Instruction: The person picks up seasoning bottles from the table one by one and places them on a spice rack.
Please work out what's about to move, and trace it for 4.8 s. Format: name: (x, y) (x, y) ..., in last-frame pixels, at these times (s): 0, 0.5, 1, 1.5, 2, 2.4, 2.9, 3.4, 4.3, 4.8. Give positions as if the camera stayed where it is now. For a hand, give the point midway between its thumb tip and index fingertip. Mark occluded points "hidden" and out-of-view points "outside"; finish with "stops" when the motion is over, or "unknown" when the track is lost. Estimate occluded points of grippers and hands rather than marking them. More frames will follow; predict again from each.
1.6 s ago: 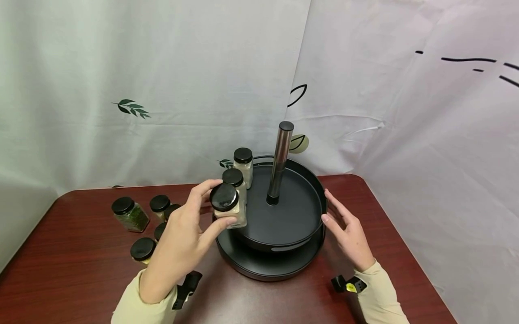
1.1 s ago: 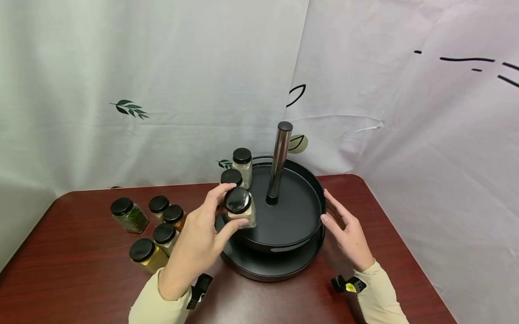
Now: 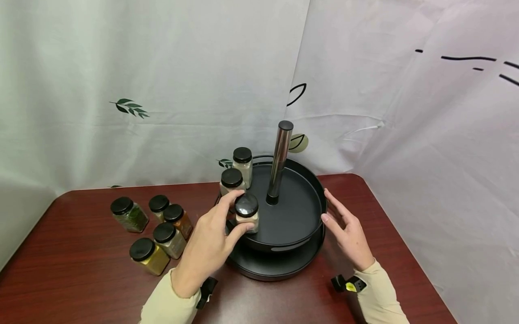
left hand: (245, 209) (244, 209) (242, 210) (234, 209) (208, 203) (185, 198) (150, 196) (123, 197) (102, 202) (103, 206)

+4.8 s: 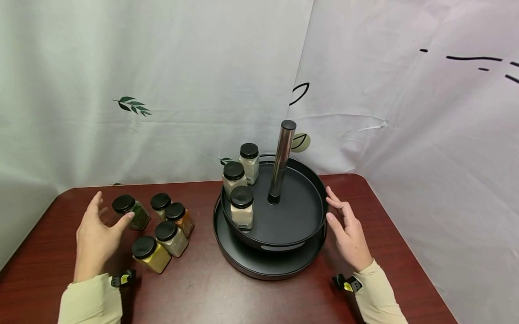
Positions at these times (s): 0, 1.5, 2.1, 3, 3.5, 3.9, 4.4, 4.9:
green herb spice jar: (131, 212) (128, 214) (117, 211) (108, 201) (122, 199) (139, 200) (169, 206) (194, 213)
left hand: (105, 203) (117, 209) (105, 204) (96, 194) (110, 195) (128, 196) (159, 202) (187, 211)

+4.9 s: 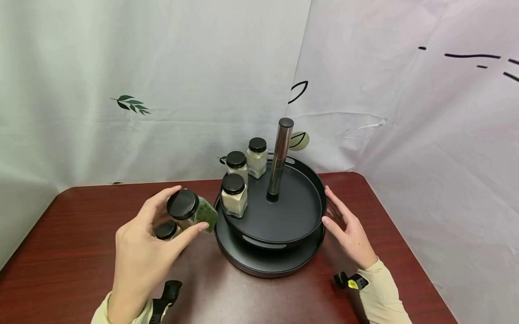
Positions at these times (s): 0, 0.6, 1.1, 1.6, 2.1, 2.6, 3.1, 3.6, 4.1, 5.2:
green herb spice jar: (192, 210) (219, 214) (240, 210) (250, 212) (252, 214) (251, 212) (251, 211) (244, 209) stops
left hand: (186, 209) (217, 216) (242, 213) (252, 216) (255, 215) (254, 213) (255, 215) (236, 212) (203, 200) (145, 227)

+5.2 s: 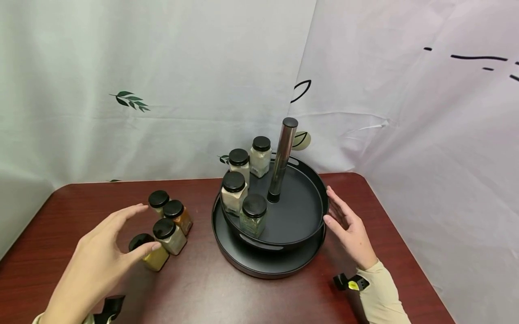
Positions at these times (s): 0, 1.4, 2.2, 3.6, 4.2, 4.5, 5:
yellow powder spice jar: (150, 253) (149, 251) (148, 253) (152, 254) (163, 249) (172, 244) (195, 235)
left hand: (144, 227) (144, 252) (144, 255) (147, 255) (157, 250) (168, 243) (190, 236)

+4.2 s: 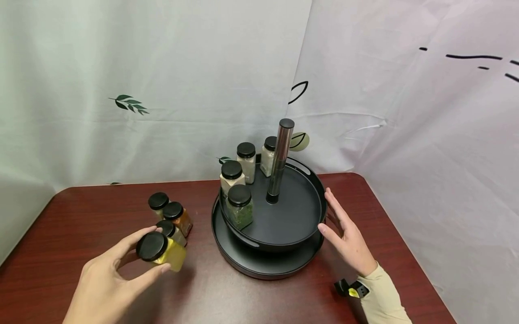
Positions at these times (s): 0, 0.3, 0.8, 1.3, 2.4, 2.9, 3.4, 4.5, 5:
yellow powder spice jar: (161, 250) (171, 245) (193, 236) (214, 231) (253, 219) (261, 220) (264, 220) (266, 218) (268, 216)
left hand: (156, 251) (167, 244) (189, 237) (209, 232) (253, 219) (262, 219) (265, 220) (268, 215) (268, 213)

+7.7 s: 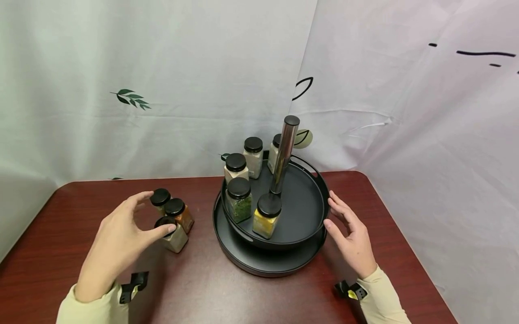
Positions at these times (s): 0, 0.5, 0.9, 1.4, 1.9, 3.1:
left hand: (157, 211) (159, 234) (159, 236) (162, 237) (162, 237) (156, 239)

